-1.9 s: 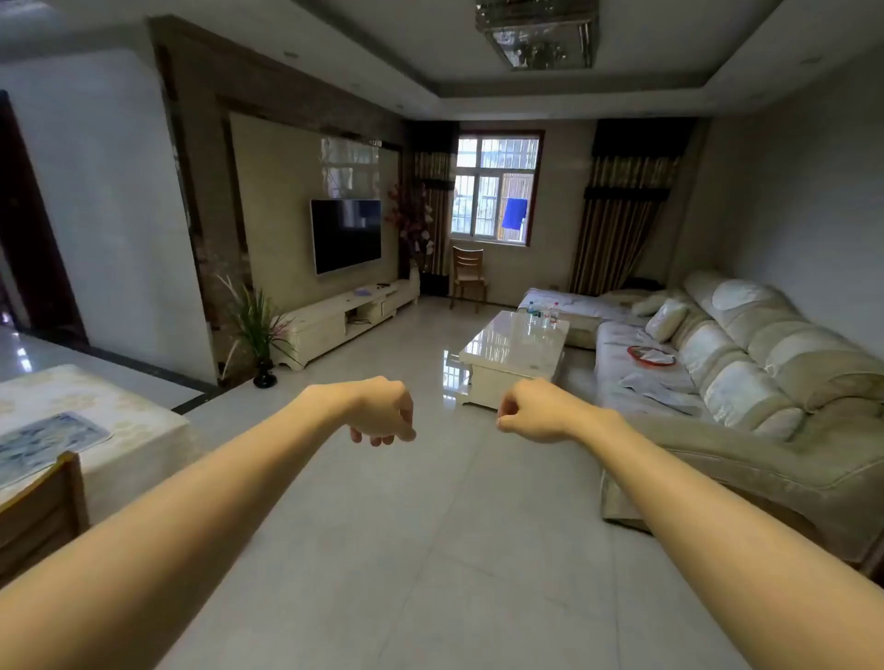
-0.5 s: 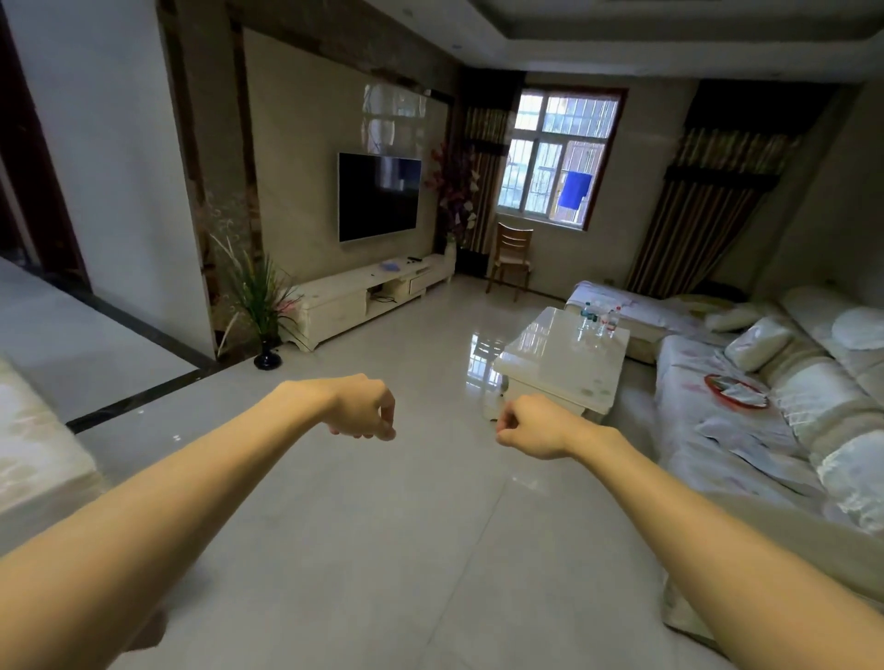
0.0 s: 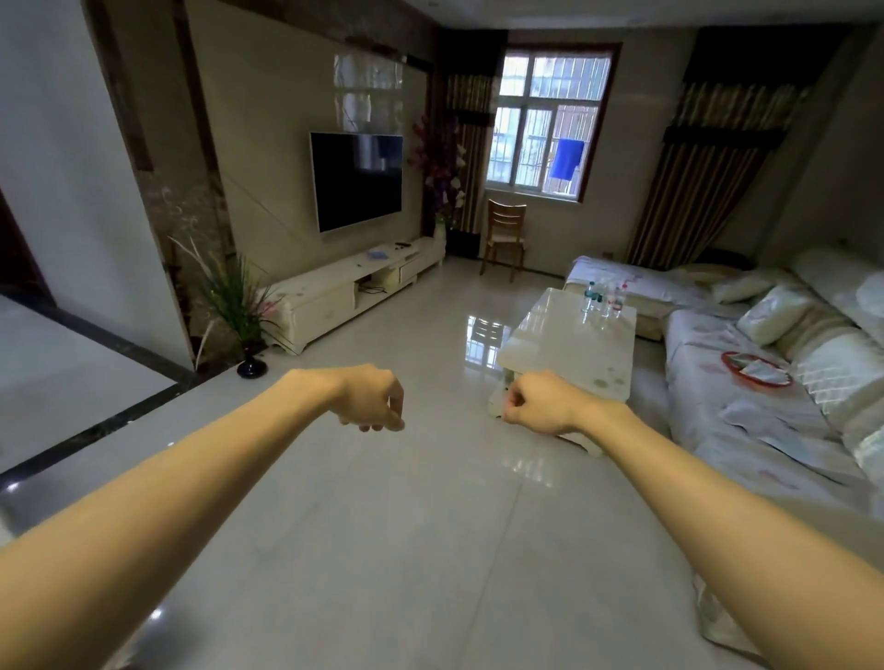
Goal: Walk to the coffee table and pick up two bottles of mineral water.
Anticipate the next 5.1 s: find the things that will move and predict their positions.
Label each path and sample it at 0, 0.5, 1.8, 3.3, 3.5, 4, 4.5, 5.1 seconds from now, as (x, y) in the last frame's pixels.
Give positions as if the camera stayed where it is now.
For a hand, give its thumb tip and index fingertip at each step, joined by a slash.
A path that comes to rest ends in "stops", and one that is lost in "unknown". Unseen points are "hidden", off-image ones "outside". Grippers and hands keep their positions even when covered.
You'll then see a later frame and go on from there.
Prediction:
left hand: (402, 425)/(392, 426) (439, 323)/(430, 327) (436, 247)/(432, 250) (459, 215)/(458, 217) (461, 214)/(460, 215) (462, 208)/(461, 210) (469, 205)/(469, 207) (490, 210)/(490, 212)
right hand: (511, 411)/(527, 419) (520, 324)/(527, 330) (468, 252)/(469, 253) (484, 216)/(487, 220) (483, 216)/(486, 220) (481, 217)/(484, 221) (487, 214)/(489, 217) (502, 217)/(504, 221)

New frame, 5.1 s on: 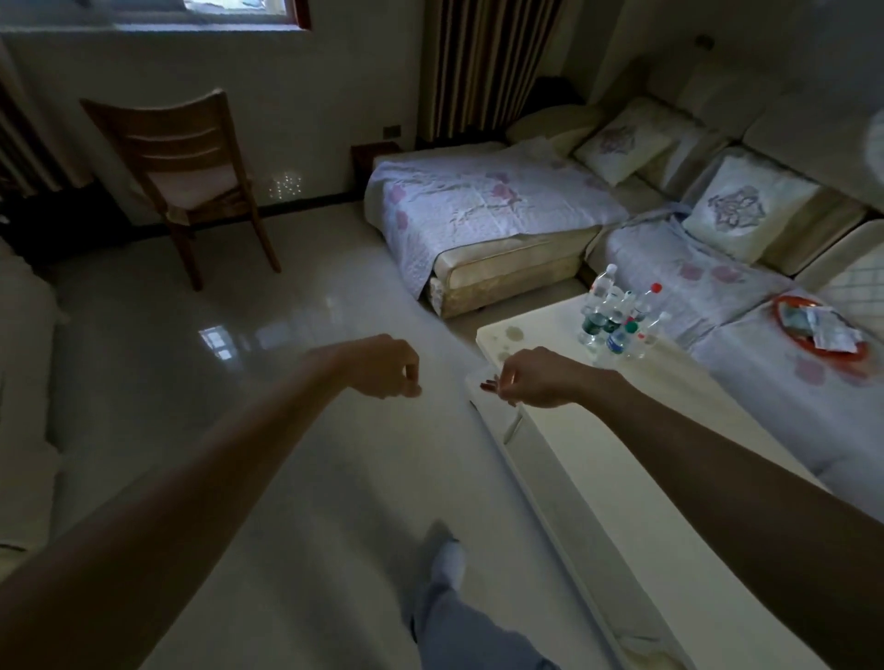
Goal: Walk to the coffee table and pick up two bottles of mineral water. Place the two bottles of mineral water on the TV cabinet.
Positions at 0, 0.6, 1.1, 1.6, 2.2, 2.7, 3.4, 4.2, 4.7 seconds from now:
water bottle with green label and white-green cap: (593, 326) (593, 326) (593, 326) (593, 326) (593, 326) (589, 324) (555, 268) (463, 208) (291, 218)
water bottle with blue label and teal cap: (617, 341) (617, 341) (617, 341) (617, 341) (617, 341) (608, 350) (592, 278) (510, 190) (339, 188)
left hand: (422, 388)/(410, 388) (515, 273)/(506, 275) (548, 237)/(543, 242) (572, 262)/(568, 269) (599, 317)/(599, 296) (594, 318)/(594, 303) (570, 253)/(564, 238) (491, 182)/(467, 177) (309, 183)/(275, 183)
right hand: (499, 392)/(505, 393) (582, 300)/(581, 307) (611, 284)/(609, 294) (605, 305)/(604, 316) (607, 339)/(638, 344) (600, 339)/(624, 351) (578, 263)/(602, 269) (507, 175)/(509, 171) (333, 178)/(332, 166)

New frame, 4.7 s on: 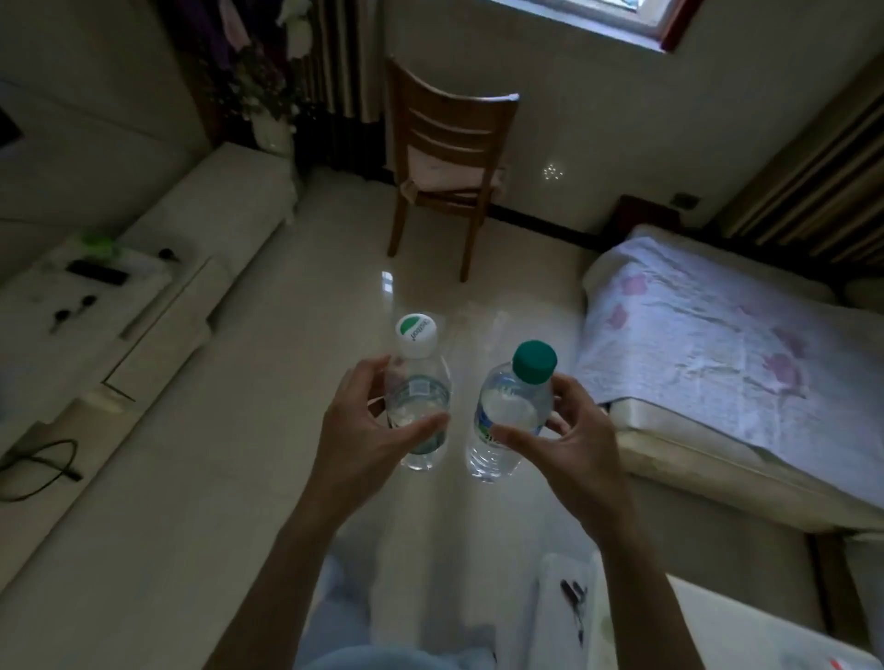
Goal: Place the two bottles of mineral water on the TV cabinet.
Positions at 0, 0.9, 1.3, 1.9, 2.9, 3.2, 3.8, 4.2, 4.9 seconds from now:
water bottle with green label and white-green cap: (417, 395) (188, 245) (263, 135) (258, 95) (135, 35) (132, 42) (179, 148) (181, 158) (177, 151)
water bottle with blue label and teal cap: (508, 413) (260, 208) (309, 108) (291, 74) (168, 31) (157, 35) (201, 146) (200, 154) (192, 145)
left hand: (448, 419)/(411, 368) (207, 251)/(167, 220) (284, 133)/(244, 108) (278, 96)/(246, 71) (152, 31)/(122, 28) (152, 42)/(121, 44) (192, 148)/(171, 148) (191, 160)/(174, 157) (185, 158)/(166, 152)
right hand: (493, 435)/(520, 378) (242, 213)/(266, 185) (302, 112)/(305, 91) (287, 76)/(289, 59) (159, 29)/(162, 25) (153, 38)/(148, 28) (195, 148)/(198, 142) (196, 158)/(200, 147) (191, 146)/(195, 136)

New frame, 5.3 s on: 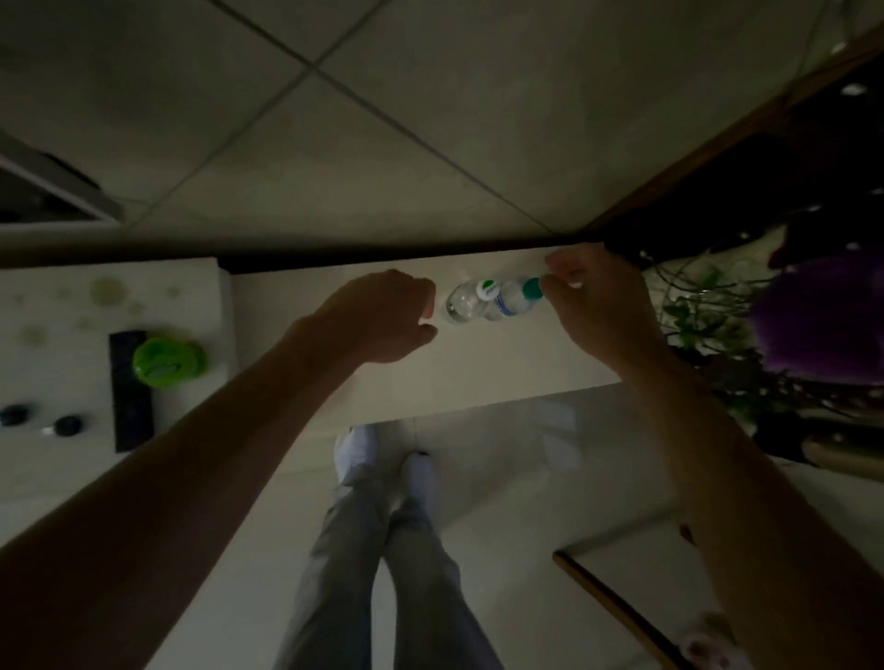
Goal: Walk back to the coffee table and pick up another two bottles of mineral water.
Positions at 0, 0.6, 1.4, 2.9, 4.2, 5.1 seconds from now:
left hand: (439, 321)/(428, 303) outside/(184, 603) unknown
right hand: (547, 275)/(547, 259) (370, 550)/(394, 480) unknown

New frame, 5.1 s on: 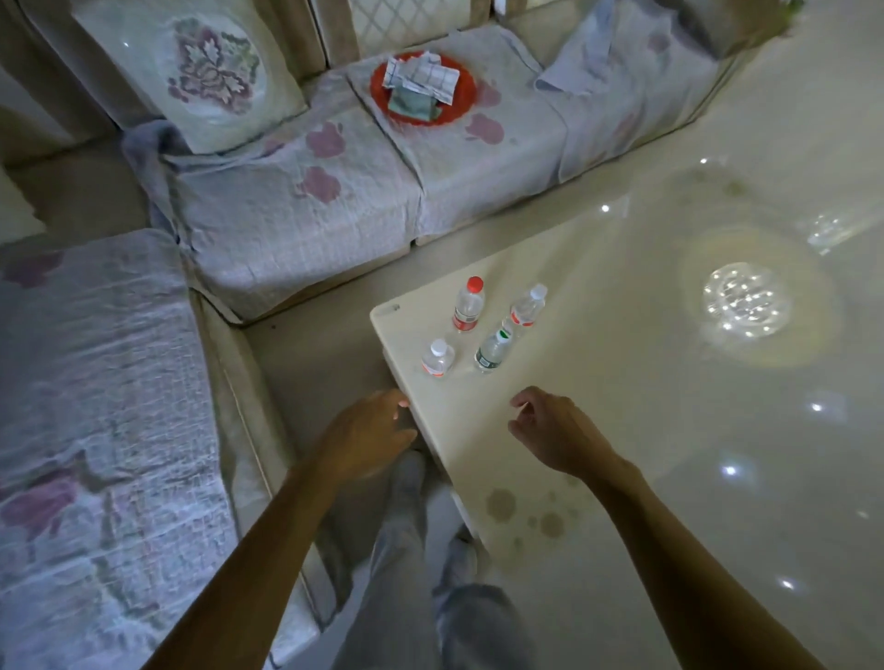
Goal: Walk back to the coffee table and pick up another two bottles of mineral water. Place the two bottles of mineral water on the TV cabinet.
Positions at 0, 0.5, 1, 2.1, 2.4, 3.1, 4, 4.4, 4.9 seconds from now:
water bottle with red label and white cap: (437, 361) (437, 361) (435, 359) outside outside outside hidden hidden hidden
water bottle with green label and white-green cap: (493, 349) (493, 349) (498, 351) outside outside outside hidden hidden hidden
left hand: (414, 430)/(410, 402) (424, 383)/(414, 346) (447, 374)/(434, 342) outside/(648, 667) outside outside unknown
right hand: (512, 423)/(515, 405) (491, 371)/(515, 353) (481, 355)/(506, 339) outside outside unknown

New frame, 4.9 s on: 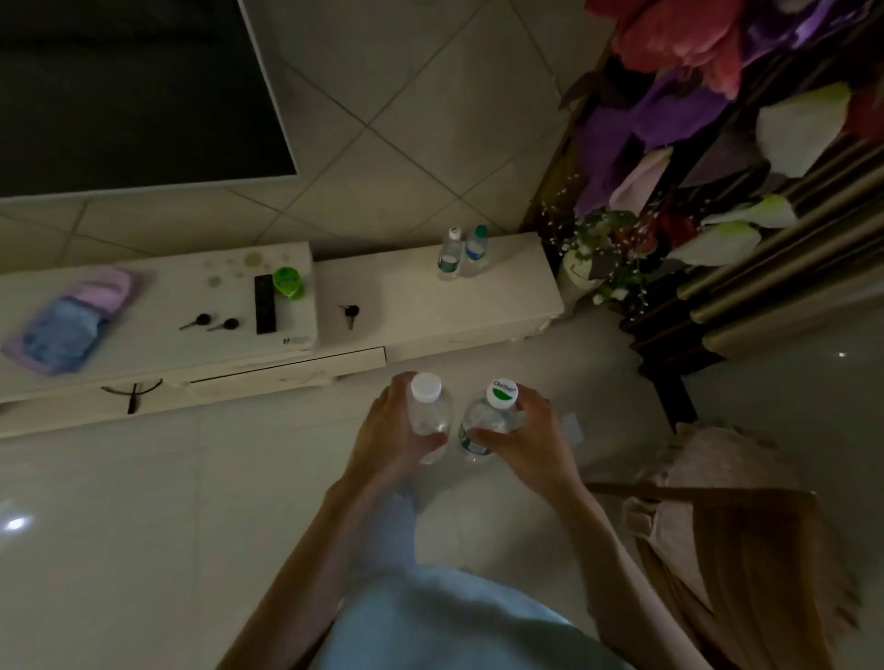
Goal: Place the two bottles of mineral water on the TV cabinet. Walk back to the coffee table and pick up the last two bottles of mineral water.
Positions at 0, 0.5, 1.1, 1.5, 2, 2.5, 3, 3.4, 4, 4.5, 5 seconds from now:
water bottle with red label and white cap: (428, 414) (409, 279) (444, 305) (459, 272) (459, 263) (456, 268) (456, 268) (456, 268) hidden hidden hidden
water bottle with green label and white-green cap: (486, 421) (453, 269) (471, 297) (485, 266) (480, 259) (478, 258) (478, 258) (478, 258) hidden hidden hidden
left hand: (452, 435)/(423, 383) (430, 290)/(407, 261) (455, 309)/(437, 291) (465, 279)/(451, 262) (464, 273)/(448, 252) (425, 263)/(419, 261) (355, 324)/(341, 326) (364, 517)/(336, 520) outside outside unknown
right hand: (462, 433)/(491, 392) (434, 279)/(459, 254) (461, 302)/(472, 283) (478, 277)/(489, 255) (481, 262)/(490, 250) (455, 228)/(452, 229) (388, 278)/(395, 282) (369, 470)/(378, 449) outside outside unknown

